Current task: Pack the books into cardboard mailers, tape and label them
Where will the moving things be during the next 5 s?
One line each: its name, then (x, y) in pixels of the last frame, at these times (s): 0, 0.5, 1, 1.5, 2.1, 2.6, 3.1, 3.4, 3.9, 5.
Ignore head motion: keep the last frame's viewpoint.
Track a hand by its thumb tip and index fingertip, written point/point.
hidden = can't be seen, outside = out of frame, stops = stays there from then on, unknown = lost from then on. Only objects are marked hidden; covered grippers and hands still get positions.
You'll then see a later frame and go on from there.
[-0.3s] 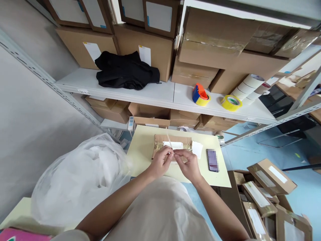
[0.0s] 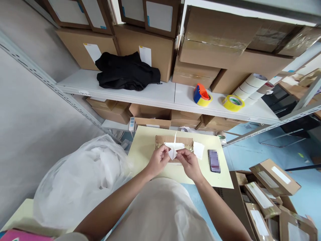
white adhesive label: (176, 145) (178, 148) (193, 150) (184, 146) (191, 151) (179, 155) (175, 149) stops
white label backing paper: (170, 150) (163, 142) (152, 114) hidden hidden hidden hidden hidden hidden hidden
left hand: (171, 154)/(167, 157) (154, 137)/(152, 138) (149, 117)/(150, 117) (176, 150)/(176, 141) (180, 152)/(178, 154) (170, 155)/(169, 157) (165, 149)/(165, 150) (165, 149)/(165, 150) (165, 150)/(160, 147) (164, 152)/(156, 140)
right hand: (177, 154)/(176, 157) (190, 149)/(189, 153) (198, 154)/(198, 157) (190, 147)/(190, 151) (203, 149)/(202, 148) (190, 151)/(190, 156) (184, 148)/(184, 150) (183, 148)/(183, 151) (186, 150)/(187, 147) (188, 155)/(195, 149)

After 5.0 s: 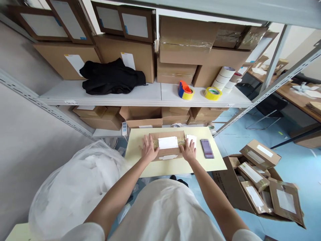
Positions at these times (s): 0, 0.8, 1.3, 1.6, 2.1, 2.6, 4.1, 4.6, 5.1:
white adhesive label: (168, 143) (162, 146) (202, 166) (245, 176) (255, 173) stops
taped cardboard mailer: (168, 145) (161, 148) (197, 168) (244, 178) (256, 174) stops
left hand: (159, 147)/(150, 137) (152, 140)/(147, 141) (215, 146)/(208, 139) (274, 154)/(264, 150) (264, 164)/(259, 157) (186, 151)/(183, 150) outside outside outside
right hand: (181, 145)/(187, 140) (180, 145)/(182, 144) (247, 178)/(247, 177) (295, 192)/(298, 196) (280, 194)/(297, 199) (224, 167)/(225, 165) outside outside unknown

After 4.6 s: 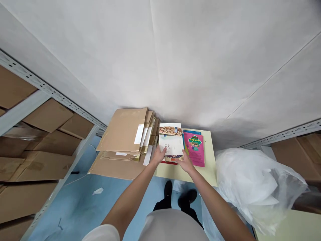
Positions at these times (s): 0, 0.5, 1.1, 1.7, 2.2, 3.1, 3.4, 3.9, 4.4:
white illustrated book: (171, 139) (172, 153) (189, 164) outside hidden outside outside hidden hidden
left hand: (166, 148)/(162, 146) (164, 162)/(162, 160) (175, 155)/(174, 142) (283, 232)/(271, 226) outside outside outside outside outside

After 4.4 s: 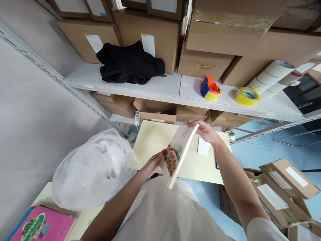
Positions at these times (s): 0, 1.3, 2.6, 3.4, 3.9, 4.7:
white illustrated book: (178, 154) (180, 147) (181, 147) (180, 142) (171, 149) (152, 136)
left hand: (162, 154)/(168, 151) (161, 160)/(162, 155) (166, 158)/(173, 154) (160, 151)/(163, 148) (158, 153)/(156, 146) (143, 143)/(143, 138)
right hand: (192, 131)/(190, 127) (202, 131)/(200, 128) (198, 127)/(192, 128) (191, 152)/(189, 144) (181, 154)/(182, 147) (159, 139)/(159, 136)

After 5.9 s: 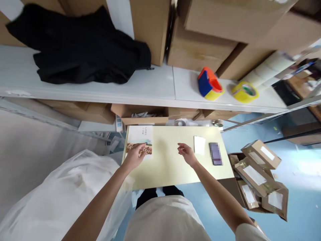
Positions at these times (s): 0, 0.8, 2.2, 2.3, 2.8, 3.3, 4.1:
orange and blue tape dispenser with yellow tape: (210, 84) (211, 82) (197, 154) (197, 153) (198, 153) (195, 151) (195, 151)
left hand: (147, 150)/(149, 144) (213, 84)/(205, 77) (195, 163)/(189, 154) (196, 163)/(189, 153) (194, 164)/(184, 154) (179, 187)/(173, 179) (120, 215)/(117, 200)
right hand: (179, 148)/(179, 144) (219, 82)/(216, 79) (199, 161)/(199, 155) (200, 161)/(200, 154) (202, 161)/(203, 153) (212, 165)/(213, 157) (150, 184)/(146, 182)

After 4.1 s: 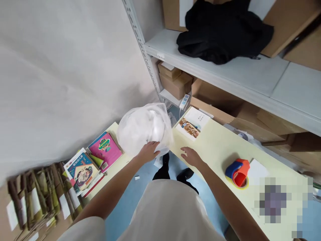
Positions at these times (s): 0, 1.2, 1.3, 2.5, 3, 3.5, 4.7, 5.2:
white foam wrap sheet: hidden (147, 125) (143, 121) (160, 124) (193, 133) (194, 154) (192, 149) (192, 149)
left hand: (159, 151)/(161, 143) (146, 132)/(142, 121) (145, 126)/(134, 114) (134, 116)/(120, 98) (167, 119)/(165, 119) (175, 137)/(177, 132) (186, 130)/(183, 123) unknown
right hand: (182, 154)/(180, 151) (146, 116)/(149, 117) (143, 113)/(147, 115) (182, 124)/(182, 121) (221, 155)/(220, 155) (221, 173)/(224, 167) (199, 140)/(203, 136) (199, 130)/(199, 129)

